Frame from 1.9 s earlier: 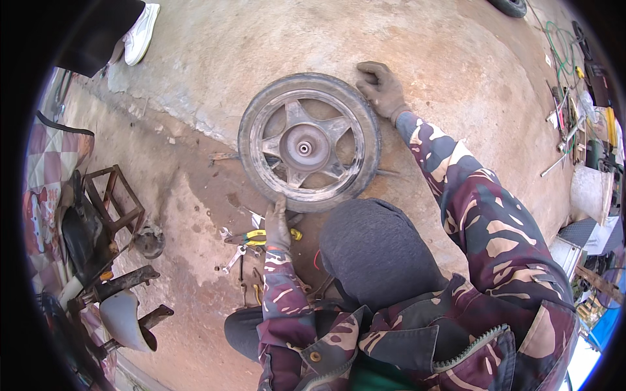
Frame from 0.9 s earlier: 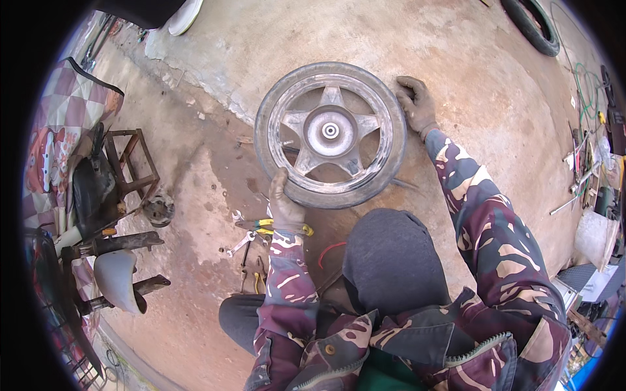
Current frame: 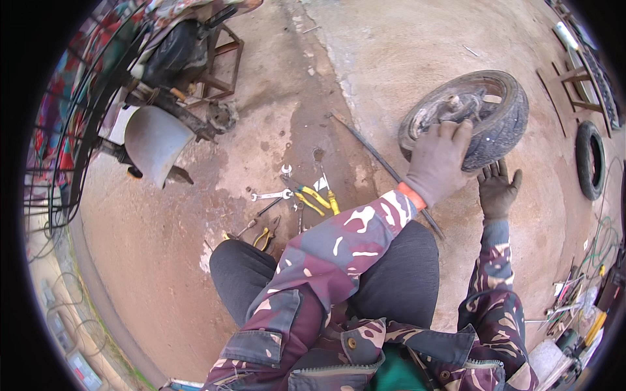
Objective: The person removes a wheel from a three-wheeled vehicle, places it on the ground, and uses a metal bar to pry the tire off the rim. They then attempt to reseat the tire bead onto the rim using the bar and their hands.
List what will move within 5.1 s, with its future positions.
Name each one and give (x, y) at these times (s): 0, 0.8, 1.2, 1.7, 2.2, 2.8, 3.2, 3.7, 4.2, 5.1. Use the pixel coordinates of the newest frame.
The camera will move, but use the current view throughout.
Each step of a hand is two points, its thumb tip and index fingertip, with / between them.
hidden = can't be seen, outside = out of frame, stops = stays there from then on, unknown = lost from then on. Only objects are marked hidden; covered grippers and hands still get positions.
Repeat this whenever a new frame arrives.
five-spoke wheel with tire: (464, 115) (470, 151) (460, 147) stops
left hand: (476, 174)/(462, 120) (349, 189)/(348, 185) (353, 194)/(352, 192) (277, 248)/(263, 216) outside outside outside (534, 367)/(532, 359) outside outside
right hand: (519, 168)/(495, 151) (488, 181)/(512, 187) (482, 179)/(502, 179) (345, 201)/(340, 209) (249, 375)/(274, 363) outside outside outside unknown

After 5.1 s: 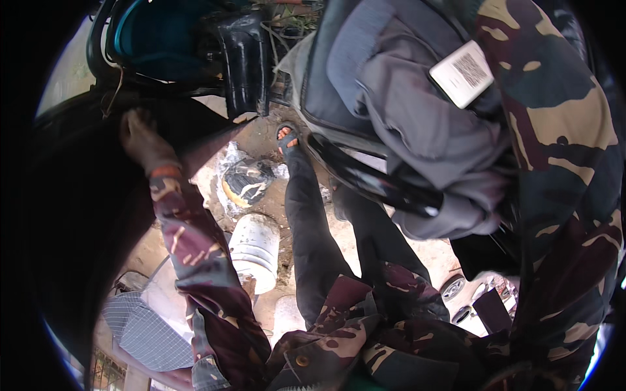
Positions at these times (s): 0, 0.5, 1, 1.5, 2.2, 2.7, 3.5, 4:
glossy black tool bag: (243, 64) (243, 55) (239, 33) outside (266, 24) outside hidden hidden
small white jar: hidden hidden hidden hidden hidden (188, 53) (389, 343) (434, 339)
left hand: (138, 107)/(137, 106) (234, 65)/(229, 66) (244, 47)/(234, 42) (236, 7)/(242, 8) (222, 43)/(216, 43) (196, 58)/(189, 56) (382, 357)/(387, 337) (426, 340)/(432, 328)

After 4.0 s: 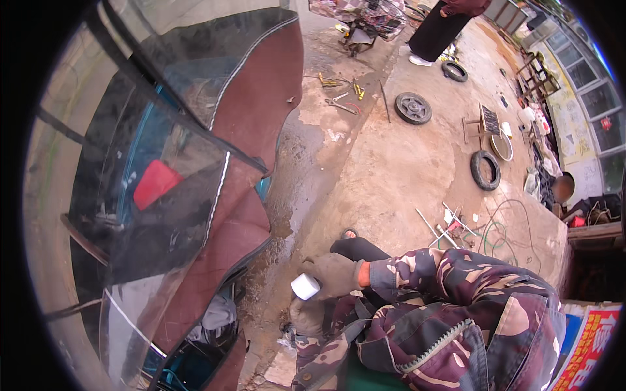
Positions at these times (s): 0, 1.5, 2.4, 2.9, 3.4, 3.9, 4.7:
small white jar: (305, 286) (425, 98) (360, 115) (363, 100) stops
left hand: (300, 298)/(306, 279) (424, 97)/(421, 99) (377, 108)/(374, 110) (387, 90)/(383, 90) (386, 88)/(381, 89) (384, 93)/(380, 95) (384, 104)/(381, 106)
right hand: (317, 298)/(302, 273) (431, 102)/(420, 87) (365, 111)/(363, 110) (390, 87)/(385, 88) (388, 89)/(386, 87) (397, 77)/(393, 77) (419, 118)/(417, 120)

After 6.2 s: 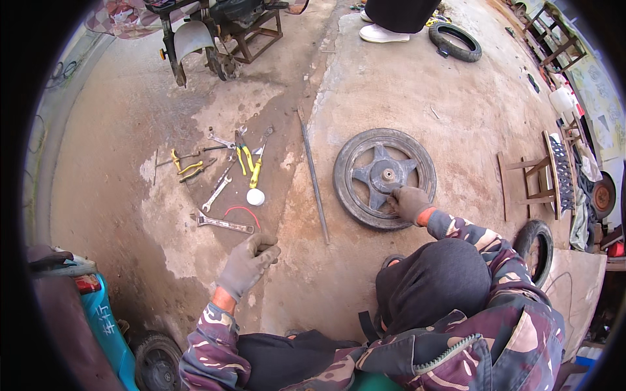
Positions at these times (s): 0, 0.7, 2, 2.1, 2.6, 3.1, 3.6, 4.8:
left hand: (276, 250)/(274, 244) (273, 251)/(271, 242) (358, 214)/(360, 217) (349, 212)/(348, 213) (366, 203)/(364, 200) (372, 202)/(376, 199) (373, 198)/(377, 194) (375, 199)/(381, 195)
right hand: (390, 200)/(396, 199) (388, 200)/(392, 197) (378, 199)/(385, 198) (370, 199)/(376, 197) (366, 196)/(372, 196) (375, 194)/(380, 194) (376, 192)/(383, 196) (381, 197)/(380, 192)

